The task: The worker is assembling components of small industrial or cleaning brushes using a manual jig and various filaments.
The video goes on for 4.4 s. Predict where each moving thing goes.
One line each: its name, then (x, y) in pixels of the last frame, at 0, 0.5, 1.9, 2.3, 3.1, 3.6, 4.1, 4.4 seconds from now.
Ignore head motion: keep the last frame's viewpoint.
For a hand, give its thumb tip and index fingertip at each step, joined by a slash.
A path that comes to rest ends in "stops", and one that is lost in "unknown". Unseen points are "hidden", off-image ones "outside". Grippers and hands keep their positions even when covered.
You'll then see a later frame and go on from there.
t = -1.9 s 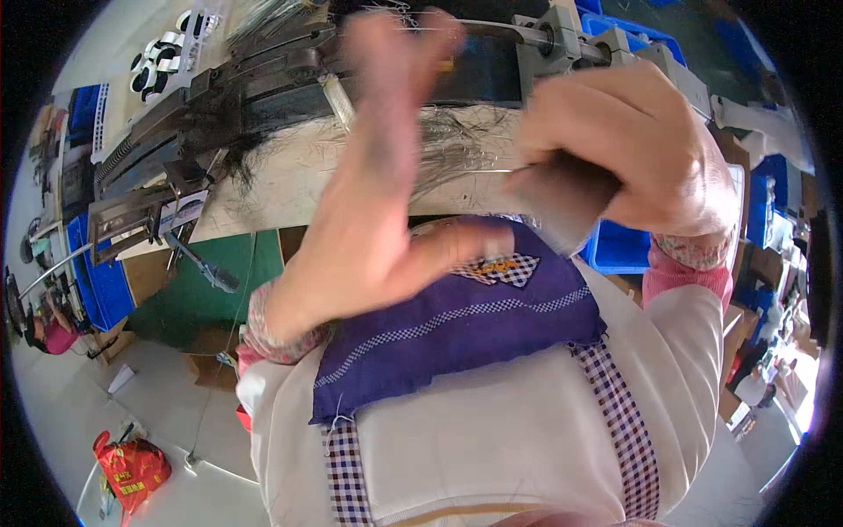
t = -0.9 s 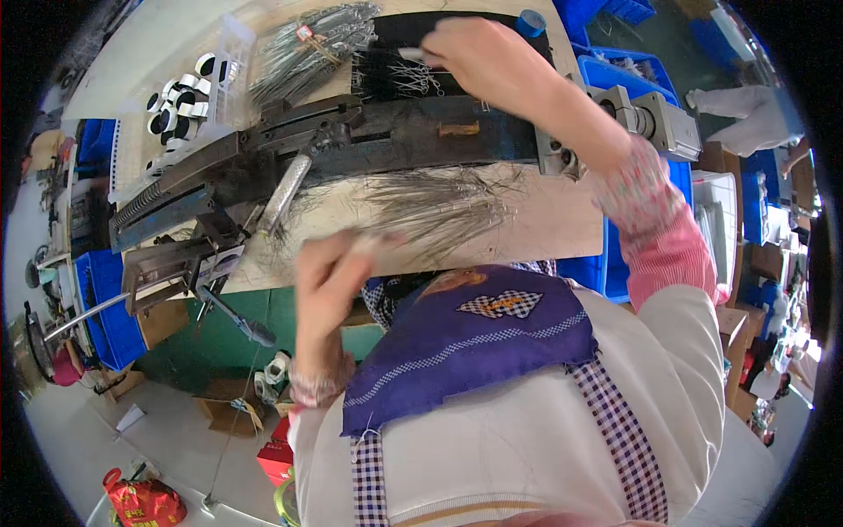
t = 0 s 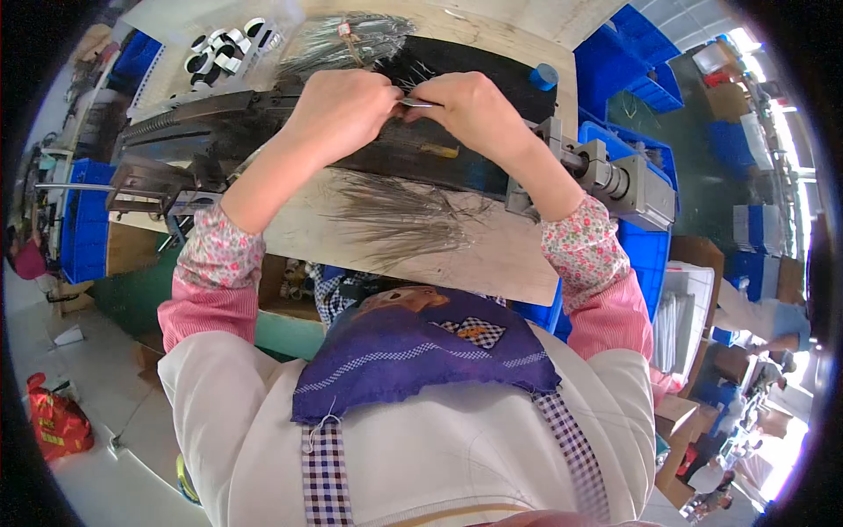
flat metal plate: (420, 103) (387, 101) (455, 246) (454, 187) (447, 61) (398, 101) (382, 114) (394, 96)
small yellow bristle holder: (440, 150) hidden hidden (398, 111) (396, 104) (386, 105) (369, 95) (385, 103)
tape-wrapped clamp lever: (246, 166) (280, 151) (351, 152) stops
left hand: (383, 108)/(382, 105) (290, 130)/(317, 134) (407, 114)/(417, 134) (409, 121)/(421, 134) (346, 98)/(426, 101) (342, 106)/(411, 104) (328, 100)/(394, 95) (333, 105)/(403, 101)
right hand: (417, 119)/(418, 105) (390, 110)/(386, 102) (473, 241)/(471, 223) (424, 113)/(411, 105) (461, 85)/(445, 57) (425, 106)/(413, 95) (410, 117)/(398, 106) (420, 94)/(413, 87)

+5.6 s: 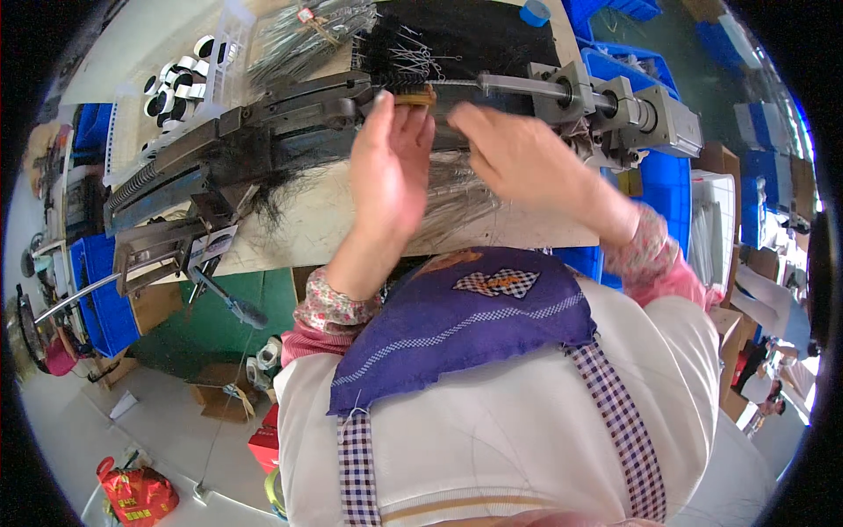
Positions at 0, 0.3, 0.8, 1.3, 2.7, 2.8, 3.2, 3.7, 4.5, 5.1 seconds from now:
flat metal plate: hidden hidden (630, 111) (453, 90) (442, 83) (435, 78) (386, 77) (389, 86) (399, 79) (379, 90)
small yellow bristle holder: (412, 96) (448, 113) (448, 113) (448, 113) (448, 113) (448, 113) (448, 113) hidden hidden hidden
tape-wrapped clamp lever: (380, 153) (380, 153) (380, 153) (380, 153) (380, 153) (380, 153) (269, 170) (343, 143) (288, 157) (369, 160)
blue-handled cutter lever: (246, 312) (246, 312) (207, 343) (247, 309) stops
wire brush stem: hidden hidden (544, 122) (407, 146) hidden hidden hidden hidden hidden hidden
left hand: (375, 98)/(403, 93) (435, 136)/(445, 123) (216, 330)/(184, 345) (419, 205)/(420, 188) (421, 96)/(413, 87) (393, 100)/(393, 90) (282, 137)/(309, 140) (356, 140)/(385, 137) (270, 155)/(329, 145) (395, 157)/(384, 140)
right hand: (475, 147)/(461, 122) (468, 175)/(462, 163) (585, 103)/(583, 95) (439, 110)/(428, 100) (451, 94)/(446, 79) (429, 91)/(423, 76) (381, 85)/(384, 70) (386, 96)/(391, 85) (387, 88)/(385, 77) (379, 96)/(378, 87)

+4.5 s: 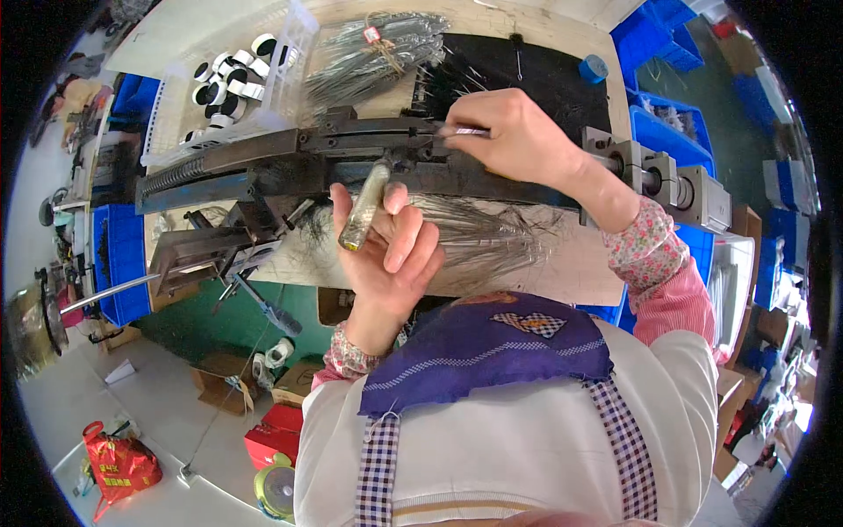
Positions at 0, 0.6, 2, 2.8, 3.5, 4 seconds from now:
flat metal plate: (466, 132) (444, 138) (570, 264) (492, 88) (475, 130) (479, 121)
small yellow bristle holder: hidden hidden (569, 276) (474, 130) (466, 140) (464, 136)
tape-wrapped clamp lever: (365, 207) (423, 208) (426, 198) stops
left hand: (337, 190)/(401, 196) (449, 205)/(440, 186) (499, 139)/(510, 159) (462, 130)/(505, 141) (403, 149)/(473, 129) (405, 138)/(474, 125)
right hand: (454, 139)/(453, 127) (444, 145)/(443, 134) (564, 267)/(565, 257) (486, 115)/(472, 110) (501, 132)/(489, 122) (501, 120)/(487, 110)

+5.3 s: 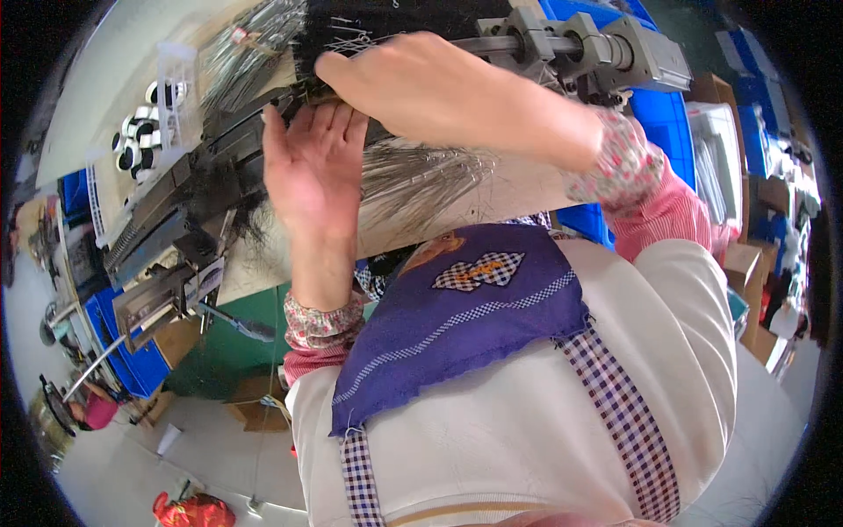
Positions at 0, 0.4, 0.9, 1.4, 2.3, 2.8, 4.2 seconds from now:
flat metal plate: hidden (488, 184) (596, 95) (424, 95) (364, 13) (380, 75) (425, 77)
small yellow bristle holder: (323, 96) (426, 96) (426, 96) (426, 96) (426, 96) (426, 96) (434, 96)
blue-handled cutter lever: (257, 329) (257, 329) (223, 370) (252, 336) stops
wire brush stem: hidden hidden (513, 132) (373, 153) hidden hidden (388, 62)
left hand: (267, 108)/(326, 95) (387, 127)/(412, 109) (230, 358)/(199, 374) (399, 209)/(390, 170) (284, 246)/(303, 234) (346, 97)/(351, 85) (228, 239)/(244, 230)
right hand: (365, 101)/(353, 76) (502, 185)/(490, 171) (559, 97)/(557, 87) (394, 102)/(384, 97) (391, 17)/(385, 7) (385, 80)/(370, 64) (443, 79)/(443, 71)

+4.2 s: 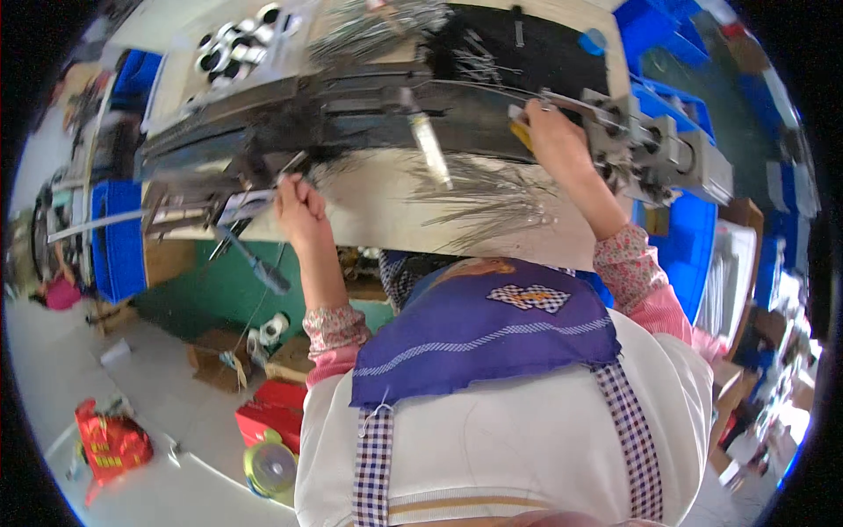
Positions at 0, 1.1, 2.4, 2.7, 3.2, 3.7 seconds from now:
flat metal plate: (519, 116) (495, 52) (471, 73) (480, 45) (521, 151) (537, 212)
small yellow bristle holder: (522, 134) (487, 90) (469, 86) (464, 84) (462, 90) (527, 131)
wire brush stem: (494, 90) (465, 82) hidden hidden hidden (520, 99)
left hand: (284, 176)/(302, 175) (466, 86)/(487, 104) (400, 80)/(477, 77) (385, 85)/(462, 82) (415, 71)/(460, 78) (488, 189)/(509, 161)
right hand: (534, 124)/(536, 118) (486, 78)/(468, 67) (499, 78)/(484, 70) (501, 70)/(505, 50) (492, 109)/(484, 87) (532, 218)/(538, 206)

